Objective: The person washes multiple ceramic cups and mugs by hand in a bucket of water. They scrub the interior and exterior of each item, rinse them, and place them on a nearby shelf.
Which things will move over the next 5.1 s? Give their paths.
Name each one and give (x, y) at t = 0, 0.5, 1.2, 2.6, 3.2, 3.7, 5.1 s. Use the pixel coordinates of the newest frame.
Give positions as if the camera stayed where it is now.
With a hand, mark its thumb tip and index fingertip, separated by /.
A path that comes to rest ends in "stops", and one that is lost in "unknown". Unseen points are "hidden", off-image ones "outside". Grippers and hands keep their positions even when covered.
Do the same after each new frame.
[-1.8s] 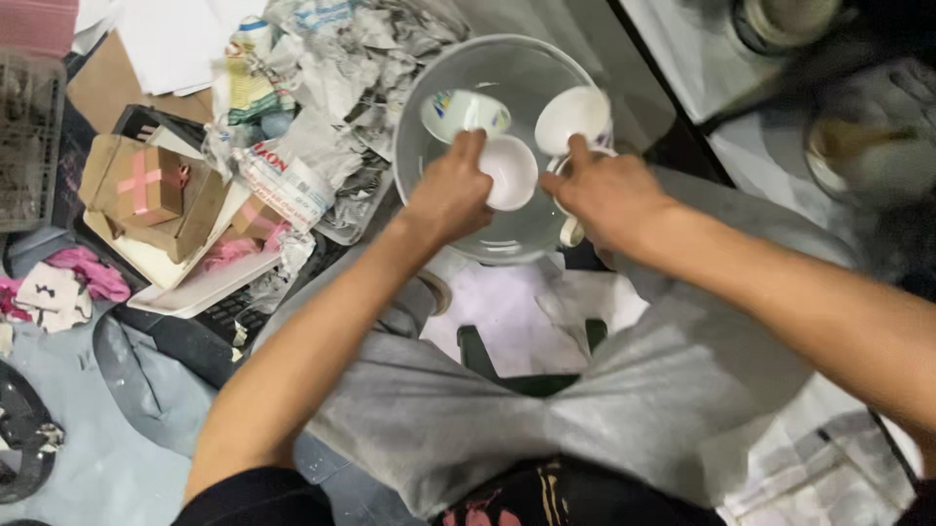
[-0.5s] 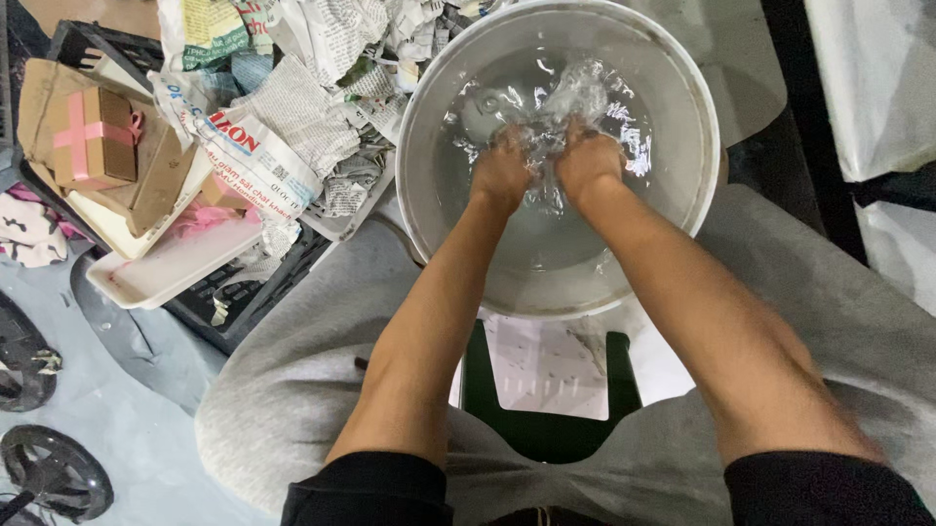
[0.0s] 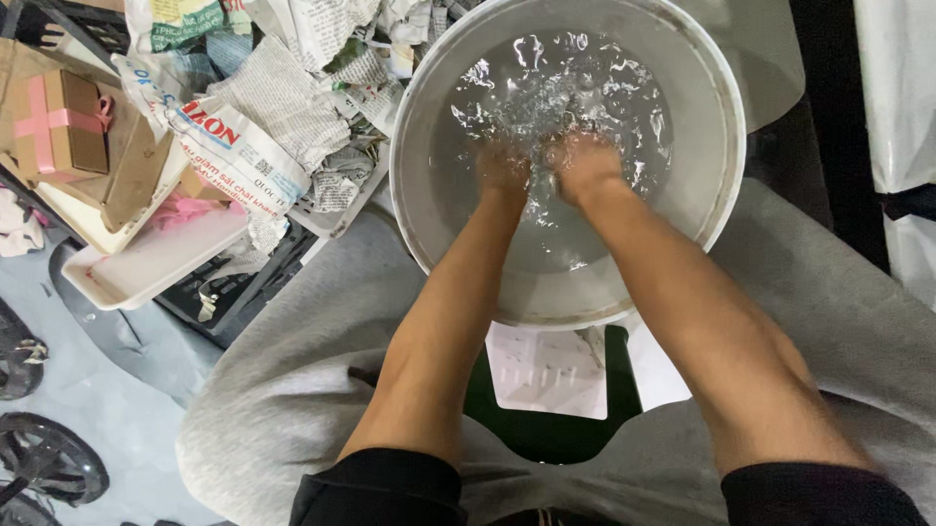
cream mug with blue drawing: hidden (559, 146) (556, 165) (603, 196) (600, 185) (574, 157) (598, 132)
left hand: (519, 175)/(518, 152) (516, 168)/(497, 164) (537, 105)/(566, 119) (603, 172)/(586, 163) (602, 184)/(607, 189) (543, 137)/(567, 157) (548, 128)/(580, 111)
right hand: (572, 180)/(560, 156) (562, 184)/(570, 103) (546, 221)/(561, 113) (655, 132)/(607, 141) (636, 137)/(610, 119) (548, 248)/(556, 226) (614, 136)/(648, 70)

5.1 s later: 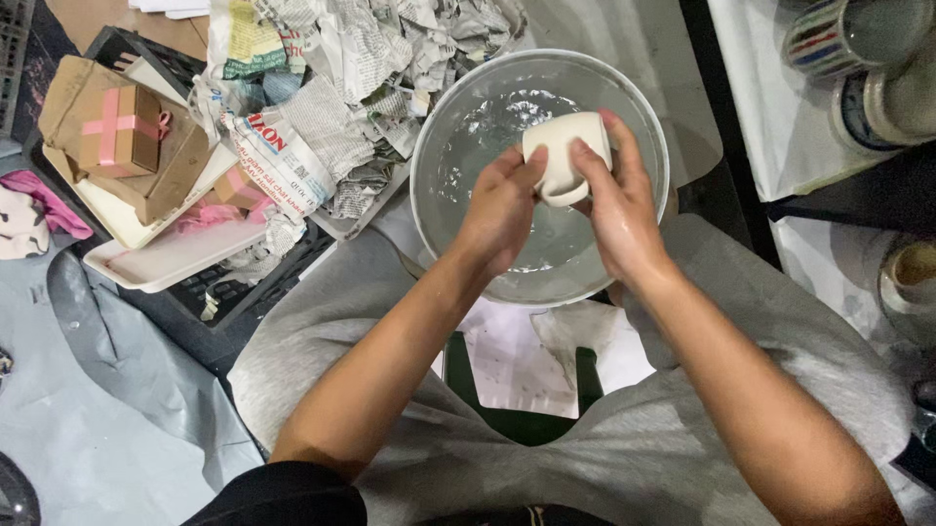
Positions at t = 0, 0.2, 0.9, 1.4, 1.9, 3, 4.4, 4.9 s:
cream mug with blue drawing: (566, 153) (564, 172) (540, 191) (560, 195) (576, 192) (549, 170) (539, 172) (535, 199)
left hand: (532, 148)/(553, 143) (518, 144)/(549, 142) (498, 146)/(534, 153) (522, 140)/(555, 159) (593, 190)/(568, 180) (504, 121)/(537, 118) (542, 147)/(543, 110) (523, 115)/(544, 153)
right hand: (578, 150)/(598, 117) (562, 156)/(575, 131) (565, 172)/(548, 139) (563, 169)/(568, 152) (612, 158)/(596, 135) (581, 153)/(610, 93) (526, 221)/(544, 182) (561, 187)/(548, 181)

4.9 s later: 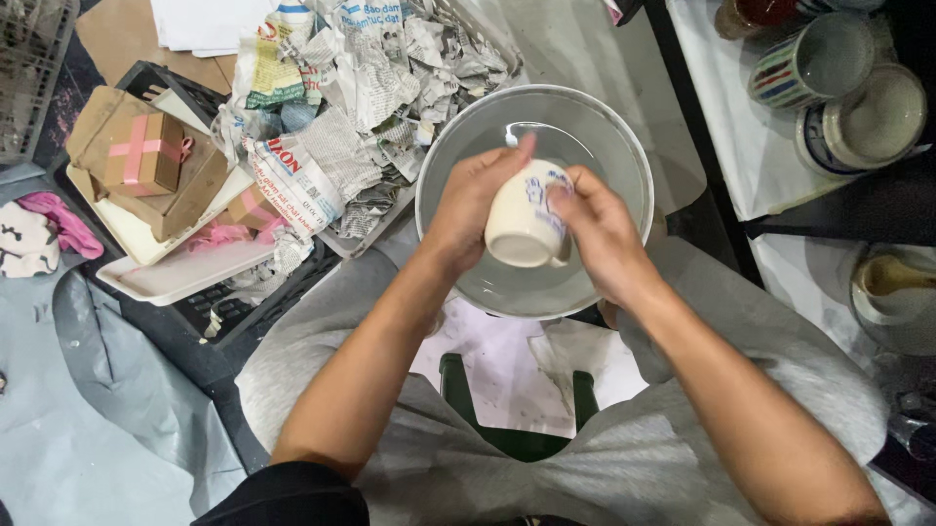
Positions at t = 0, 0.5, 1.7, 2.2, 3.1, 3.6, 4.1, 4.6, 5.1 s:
cream mug with blue drawing: (529, 215) (544, 220) (524, 234) (525, 231) (526, 227) (517, 190) (497, 176) (495, 147) (540, 150)
left hand: (519, 140)/(537, 174) (519, 153)/(543, 186) (523, 196)/(496, 202) (515, 194)/(471, 203) (512, 203)/(507, 203) (481, 168)/(523, 177) (486, 152)/(497, 158) (510, 182)/(508, 123) (540, 200)/(531, 60)
right hand: (553, 204)/(542, 199) (553, 202)/(546, 196) (529, 195)/(522, 215) (529, 202)/(520, 217) (525, 201)/(535, 211) (503, 215)/(516, 205) (510, 207)/(527, 184) (532, 156)/(532, 114) (556, 150)/(568, 198)

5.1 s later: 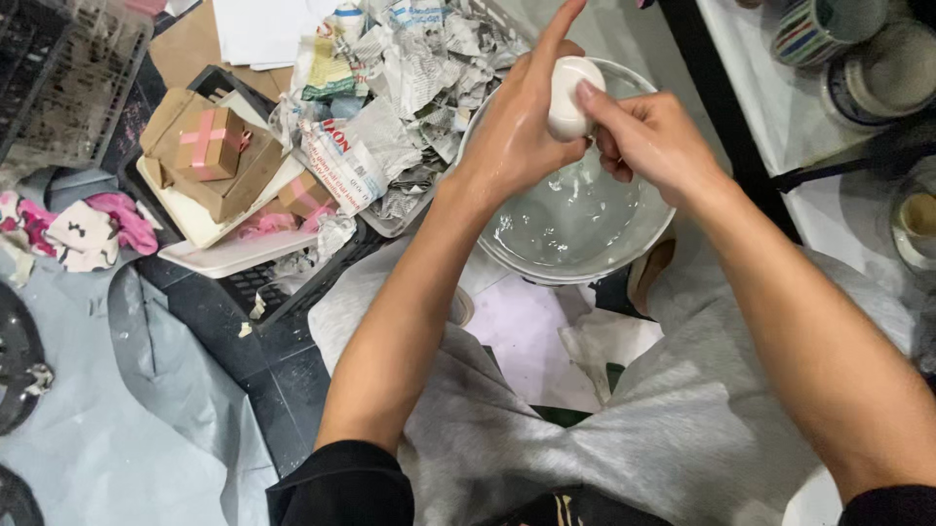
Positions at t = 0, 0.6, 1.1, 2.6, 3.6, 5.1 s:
cream mug with blue drawing: (573, 96) (565, 156) (592, 198) (594, 184) (786, 164) hidden
left hand: (572, 147)/(568, 3) (545, 231)/(544, 120) (521, 196)/(545, 94) (568, 114)/(534, 132) (715, 170)/(725, 26) (583, 178)/(582, 143)
right hand: (587, 96)/(597, 147) (579, 165)/(584, 186) (572, 212)/(592, 215) (575, 224)/(603, 215) (833, 252)/(802, 243) (619, 210)/(620, 201)

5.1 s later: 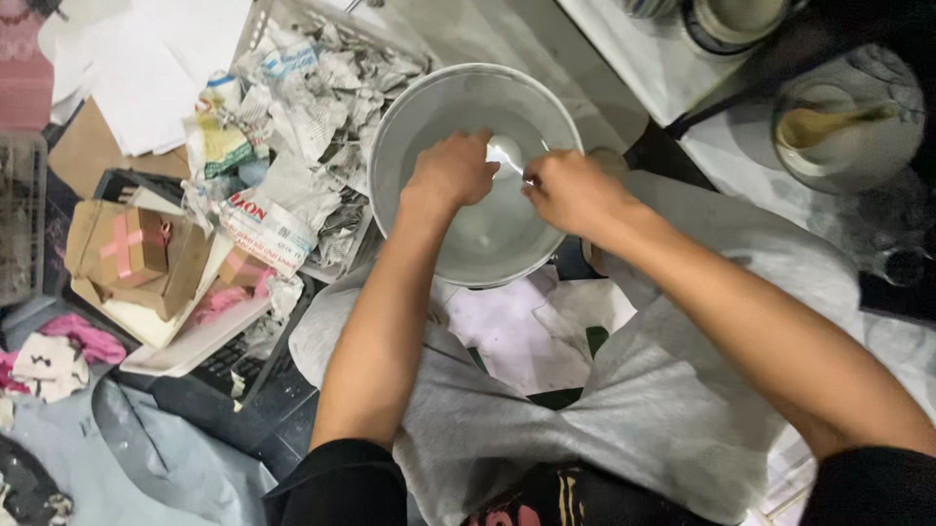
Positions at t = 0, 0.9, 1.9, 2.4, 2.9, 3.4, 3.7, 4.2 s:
white mug with yellow motif: hidden hidden (468, 220) (484, 189) (476, 175) (464, 174) (453, 163) (448, 175)
left hand: (493, 170)/(484, 137) (434, 220)/(441, 202) (470, 258)/(451, 190) (506, 218)/(474, 174) (502, 186)/(456, 157) (417, 162)/(451, 160) (413, 147)/(446, 144) (403, 150)/(436, 143)
right hand: (530, 191)/(531, 182) (497, 270)/(492, 258) (516, 250)/(492, 237) (532, 203)/(505, 181) (491, 138)/(488, 141) (448, 180)/(462, 162) (451, 152)/(451, 172) (454, 137)/(452, 147)

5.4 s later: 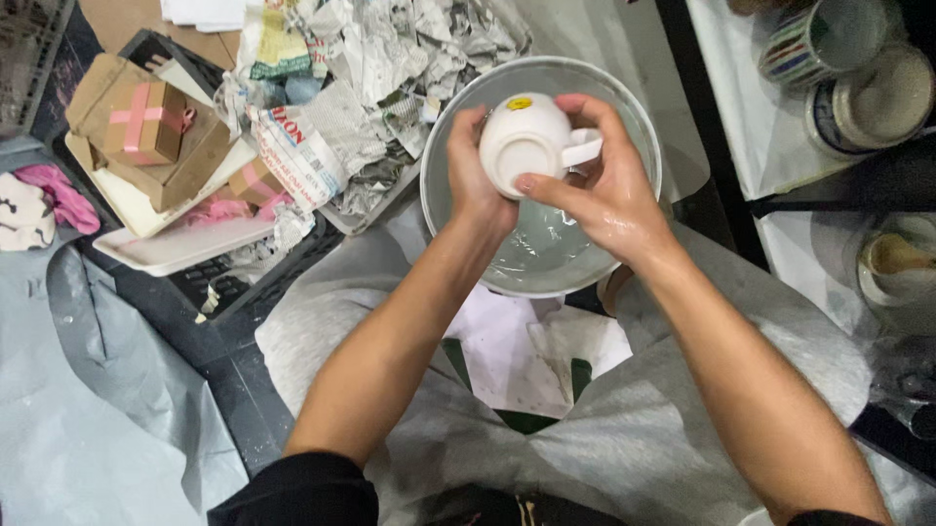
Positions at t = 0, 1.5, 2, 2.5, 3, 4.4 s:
white mug with yellow motif: (525, 145) (590, 135) (579, 139) (563, 141) (551, 163) (541, 198)
left hand: (479, 112)/(513, 107) (575, 126)/(588, 109) (580, 166)/(577, 145) (520, 114)/(550, 146) (509, 119)/(550, 131) (534, 183)/(541, 161)
right hand: (525, 185)/(558, 105) (636, 92)/(604, 80) (616, 93)/(580, 100) (546, 162)/(579, 106) (560, 146)/(560, 147) (570, 145)/(558, 152)

